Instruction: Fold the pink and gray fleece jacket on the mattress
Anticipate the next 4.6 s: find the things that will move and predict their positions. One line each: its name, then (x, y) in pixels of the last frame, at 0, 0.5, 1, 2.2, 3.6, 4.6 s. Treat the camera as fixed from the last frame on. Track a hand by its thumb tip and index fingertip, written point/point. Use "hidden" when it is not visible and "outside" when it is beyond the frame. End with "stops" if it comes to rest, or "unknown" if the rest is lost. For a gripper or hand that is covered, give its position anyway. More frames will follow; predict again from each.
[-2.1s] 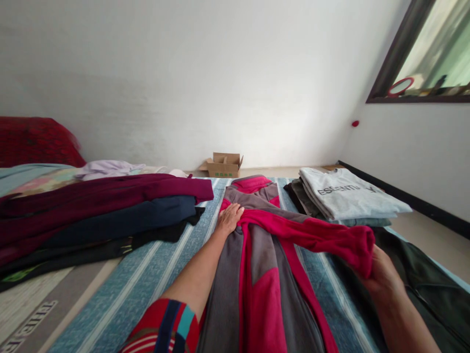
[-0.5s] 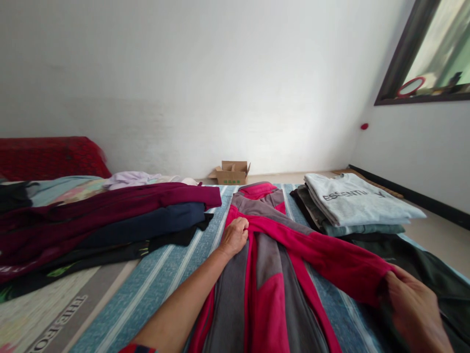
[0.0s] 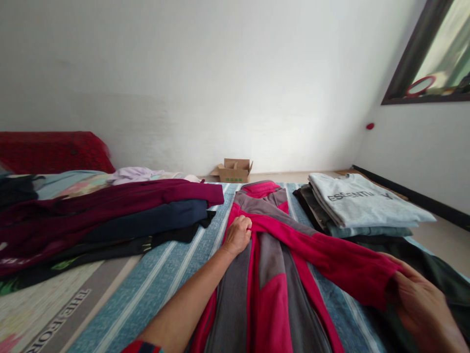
left hand: (245, 232)/(249, 232) (245, 232)/(249, 231) (246, 232)/(255, 228) (250, 234)/(255, 234) (260, 236)/(265, 239) (261, 237)/(267, 237)

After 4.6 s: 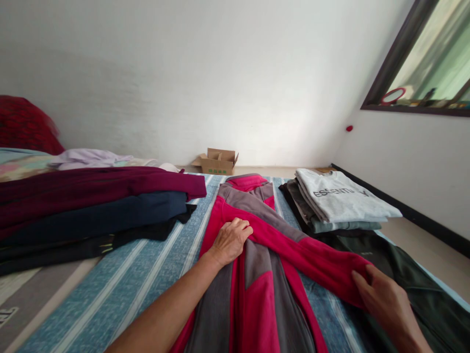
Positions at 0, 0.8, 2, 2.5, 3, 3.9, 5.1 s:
pink and gray fleece jacket: (256, 267) (257, 259) (257, 257) (256, 257) (255, 254) (255, 257) (260, 269)
left hand: (246, 235)/(252, 234) (249, 237)/(250, 239) (250, 240)/(252, 240) (248, 239)/(251, 238) (245, 240)/(251, 235) (251, 228)/(255, 226) (266, 235)/(265, 240)
right hand: (356, 270)/(361, 283) (280, 215)/(280, 217) (258, 200)/(264, 205) (254, 198)/(259, 200) (255, 197)/(258, 198) (337, 239)/(333, 238) (367, 262)/(356, 259)

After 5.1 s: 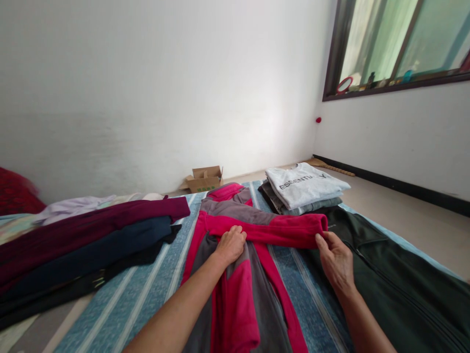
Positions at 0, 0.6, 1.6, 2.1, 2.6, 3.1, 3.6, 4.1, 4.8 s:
left hand: (243, 237)/(246, 241) (252, 221)/(253, 222) (279, 241)/(271, 225) (279, 247)/(272, 224) (278, 252)/(272, 224) (275, 236)/(276, 224) (277, 229)/(281, 226) (289, 237)/(283, 224) (294, 248)/(285, 224)
right hand: (317, 235)/(315, 236) (310, 239)/(309, 244) (309, 245)/(311, 255) (306, 233)/(301, 238) (305, 242)/(303, 239) (300, 243)/(302, 240) (305, 245)/(306, 243) (309, 242)/(311, 244) (308, 246)/(312, 244)

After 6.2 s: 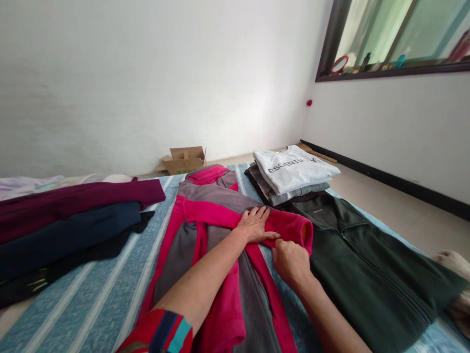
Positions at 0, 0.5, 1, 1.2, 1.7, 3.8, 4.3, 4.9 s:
pink and gray fleece jacket: (220, 255) (218, 252) (214, 252) (217, 255) (222, 256) (213, 256) (207, 284) (203, 289)
left hand: (279, 235)/(271, 210) (281, 238)/(271, 210) (281, 240)/(271, 211) (280, 242)/(271, 211) (268, 230)/(262, 211) (206, 197)/(207, 186) (201, 277)/(209, 260) outside/(211, 305)
right hand: (278, 247)/(279, 249) (298, 229)/(310, 228) (295, 235)/(310, 218) (295, 234)/(303, 221) (291, 229)/(296, 224) outside (241, 291)/(247, 290) (244, 311)/(246, 280)

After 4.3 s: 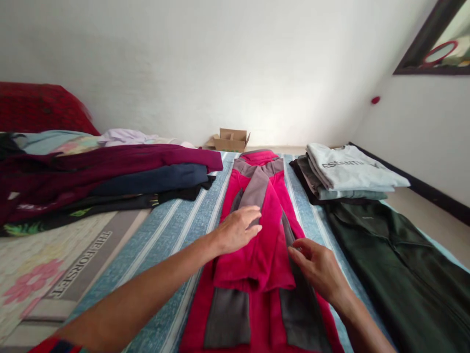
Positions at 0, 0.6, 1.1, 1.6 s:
left hand: (260, 226)/(265, 217) (255, 303)/(264, 248) (239, 242)/(246, 238) (225, 229)/(232, 218)
right hand: (289, 248)/(290, 250) (290, 262)/(290, 243) (291, 260)/(292, 245) (298, 260)/(295, 248)

